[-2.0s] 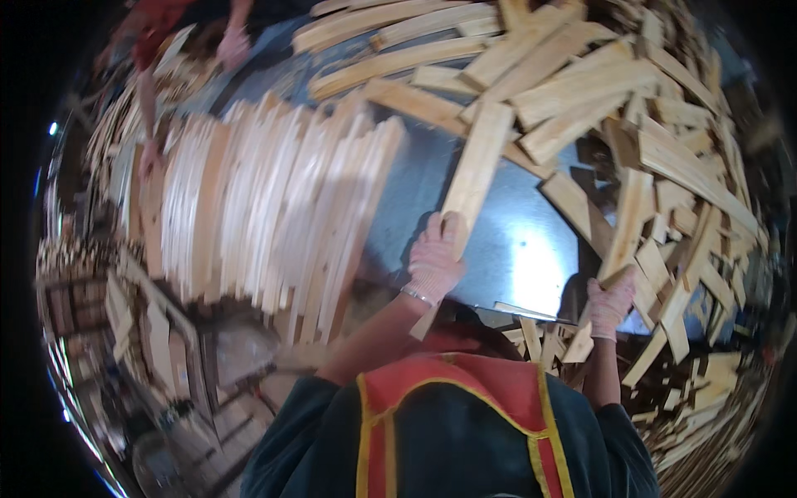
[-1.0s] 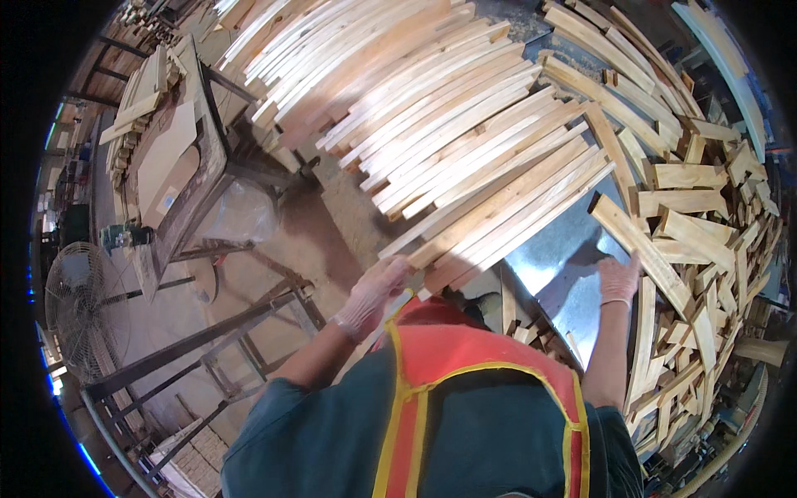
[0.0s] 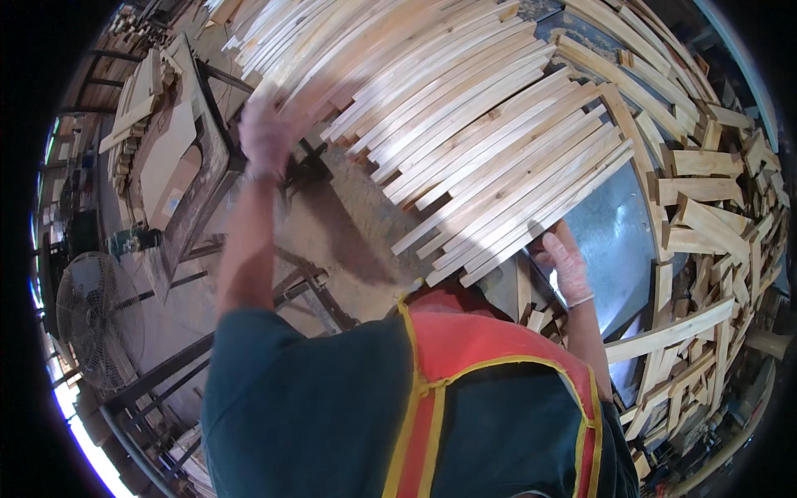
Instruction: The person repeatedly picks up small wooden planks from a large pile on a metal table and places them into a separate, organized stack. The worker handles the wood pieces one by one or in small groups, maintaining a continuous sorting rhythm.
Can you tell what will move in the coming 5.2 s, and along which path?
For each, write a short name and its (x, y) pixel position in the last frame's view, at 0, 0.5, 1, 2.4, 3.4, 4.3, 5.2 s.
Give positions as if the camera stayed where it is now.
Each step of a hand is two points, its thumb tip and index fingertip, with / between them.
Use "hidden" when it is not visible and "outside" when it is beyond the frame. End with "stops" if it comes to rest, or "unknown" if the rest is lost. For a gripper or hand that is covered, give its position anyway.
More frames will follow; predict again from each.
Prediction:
pale wooden plank: (669, 334) (669, 321) (614, 257) (643, 457) hidden hidden hidden
wide plank with dark edge: hidden hidden hidden (642, 316) (633, 267) hidden hidden
bundle of wooden planks: hidden hidden hidden hidden (545, 180) (521, 182) (476, 81)
left hand: (298, 106)/(278, 98) (401, 210)/(426, 203) (491, 160)/(485, 145) (645, 227)/(668, 198) (520, 236)/(537, 197) (420, 205)/(422, 214) (403, 81)/(400, 38)
right hand: (547, 237)/(547, 216) (666, 302)/(683, 320) (590, 256)/(601, 246) (591, 447)/(596, 454) (617, 280)/(615, 272) (575, 235)/(579, 223) (532, 110)/(524, 111)

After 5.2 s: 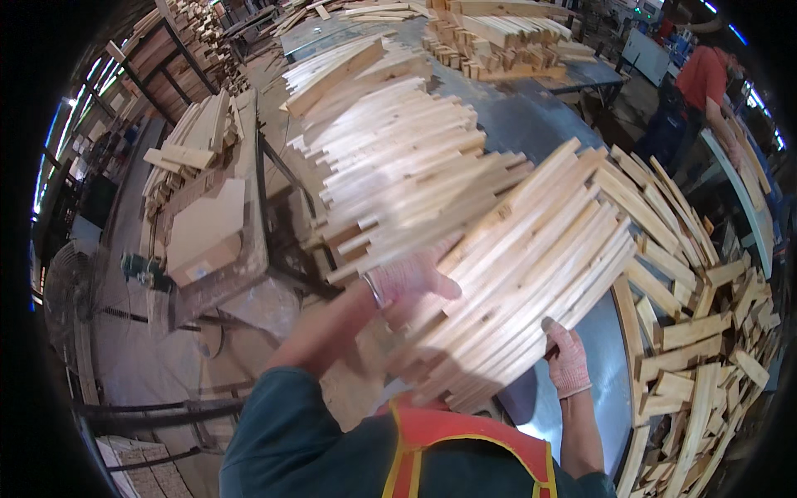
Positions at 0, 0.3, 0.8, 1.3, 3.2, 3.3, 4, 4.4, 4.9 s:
bundle of wooden planks: (511, 280) (414, 156) (379, 134) (365, 127) stops
bundle of wooden planks: hidden (490, 288) (490, 288) (468, 271) (474, 177) (473, 179) (437, 172) stops
wide wooden plank: (632, 272) (632, 272) (632, 272) (632, 272) (630, 274) (630, 276) (614, 165) (466, 214) (478, 189)
pale wooden plank: hidden hidden hidden hidden (676, 366) (676, 366) (676, 366) (622, 348) (548, 288)
left hand: (459, 292)/(462, 235) (353, 134)/(363, 110) (328, 122)/(319, 100) (336, 267)/(353, 278) (454, 227)/(473, 192) (450, 232)/(468, 198) (488, 251)/(490, 207) (437, 241)/(444, 243) (450, 222)/(455, 220)
right hand: (552, 325)/(545, 318) (436, 159)/(434, 165) (439, 197)/(455, 181) (487, 313)/(508, 322) (609, 272)/(626, 256) (611, 272)/(626, 253) (615, 128)/(638, 120) (581, 316)/(593, 291) (533, 296)/(558, 264)

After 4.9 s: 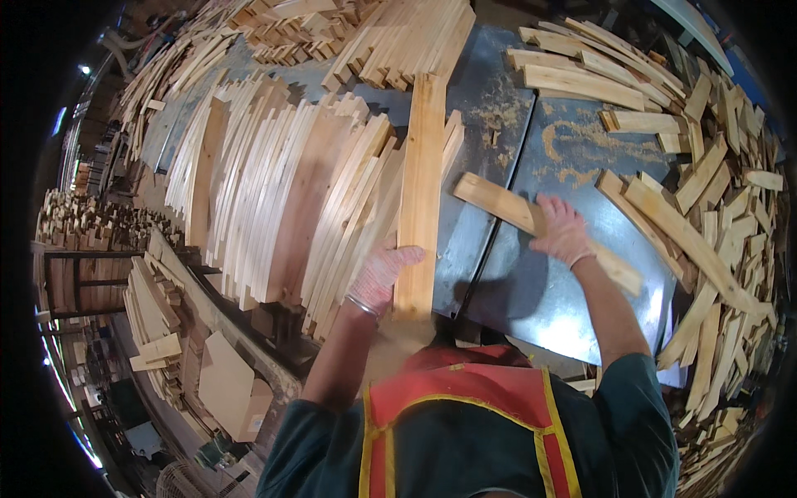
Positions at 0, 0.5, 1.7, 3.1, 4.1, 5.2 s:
wide wooden plank: (421, 193) (386, 211) hidden hidden hidden hidden
pale wooden plank: (548, 230) (502, 241) (721, 427) hidden hidden hidden
pale wooden plank: hidden hidden (675, 302) (674, 368) (655, 301) hidden
tan wooden plank: hidden hidden (661, 243) (681, 262) (641, 262) (636, 256)
pale wooden plank: hidden hidden (691, 356) (691, 356) (716, 317) (710, 373)
left hand: (419, 253)/(421, 239) (402, 272)/(400, 256) (606, 328)/(605, 305) (645, 263)/(678, 228) (619, 310)/(625, 279) (588, 291)/(608, 257)
right hand: (538, 242)/(543, 198) (495, 239)/(502, 226) (693, 430)/(692, 428) (623, 414)/(635, 397) (718, 318)/(716, 316) (738, 436)/(736, 434)

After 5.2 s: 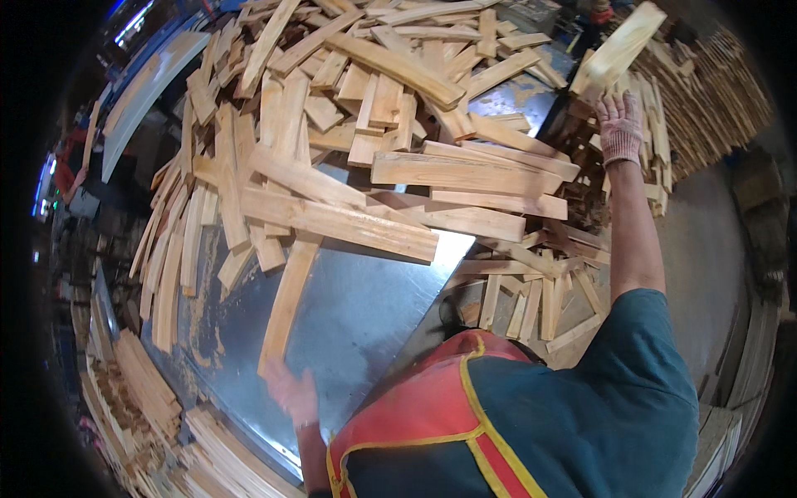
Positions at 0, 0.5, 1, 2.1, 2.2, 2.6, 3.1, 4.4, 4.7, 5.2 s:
tan wooden plank: (288, 303) (313, 287) (308, 383) hidden hidden hidden hidden hidden hidden hidden
pale wooden plank: (467, 173) (430, 175) (358, 255) hidden hidden hidden hidden hidden hidden hidden
small bunch of planks: hidden hidden (299, 222) (318, 201) (318, 204) (310, 255) (261, 428) hidden hidden hidden
tan wooden plank: hidden hidden hidden hidden hidden hidden hidden (255, 371) (474, 204) (595, 76)
left hand: (304, 376)/(270, 357) (328, 330)/(291, 310) (332, 407)/(335, 395) (303, 448)/(272, 452) (295, 469)/(269, 475) (301, 479)/(280, 469) (295, 457)/(277, 442) (279, 420)/(270, 402) (324, 397)/(317, 383) (369, 387)/(362, 384)
right hand: (603, 92)/(599, 96) (478, 193)/(472, 158) (390, 270)/(383, 246) (336, 204)/(333, 167) (348, 213)/(343, 169) (341, 267)/(332, 225) (270, 428)/(260, 400) (319, 431)/(310, 409) (452, 294)/(455, 275) (519, 124)/(530, 113)

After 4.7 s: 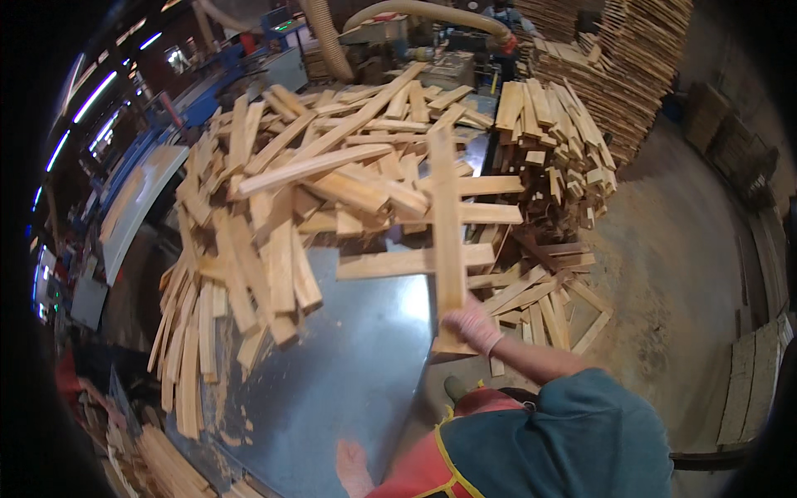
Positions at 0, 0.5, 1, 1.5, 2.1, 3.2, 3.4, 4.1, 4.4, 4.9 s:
tan wooden plank: (447, 234) (515, 105) hidden hidden hidden hidden hidden hidden hidden hidden
pale wooden plank: hidden (466, 211) (363, 250) (320, 450) hidden hidden hidden hidden hidden hidden
pair of wooden planks: hidden hidden hidden (395, 242) (388, 234) (321, 391) (289, 445) outside hidden hidden
tan wooden plank: hidden hidden hidden hidden hidden hidden (282, 367) (282, 367) (282, 356) (259, 276)
left hand: (361, 446)/(352, 436) (401, 423)/(394, 421) (392, 435)/(391, 432) (334, 471)/(325, 461) (342, 496)/(309, 491) (367, 430)/(324, 430) (351, 463)/(325, 465) (294, 464)/(270, 466) (301, 395)/(298, 401) (273, 295)/(255, 304)
right hand: (451, 314)/(451, 299) (469, 167)/(476, 155) (379, 275)/(373, 273) (387, 438)/(379, 415) (404, 226)/(420, 207) (353, 455)/(351, 418) (360, 486)/(338, 455) (333, 257)/(343, 234) (323, 260)/(336, 235) (308, 244)/(308, 249)

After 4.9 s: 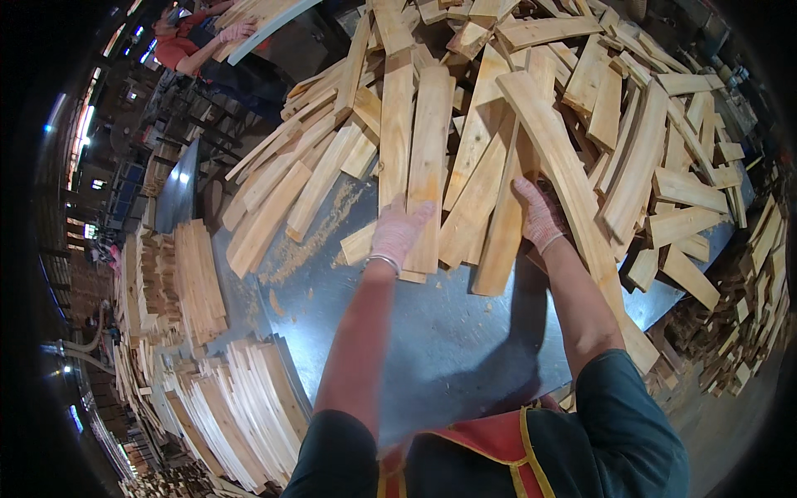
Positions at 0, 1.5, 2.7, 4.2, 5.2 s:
tan wooden plank: (427, 168) (289, 401) hidden hidden hidden
tan wooden plank: (511, 199) (306, 407) hidden hidden hidden
tan wooden plank: hidden (494, 304) (334, 379) hidden hidden
tan wooden plank: (607, 325) (607, 325) (495, 275) hidden hidden
long wooden plank: hidden hidden hidden (534, 257) (368, 362)
pale wooden plank: hidden hidden hidden (529, 209) (436, 366)
left hand: (430, 208)/(398, 194) (342, 435)/(306, 420) (364, 417)/(348, 406) (451, 379)/(418, 345) (408, 427)/(397, 413)
right hand: (517, 181)/(508, 177) (313, 426)/(328, 405) (574, 300)/(572, 259) (553, 289)/(555, 269) (450, 380)/(449, 370)

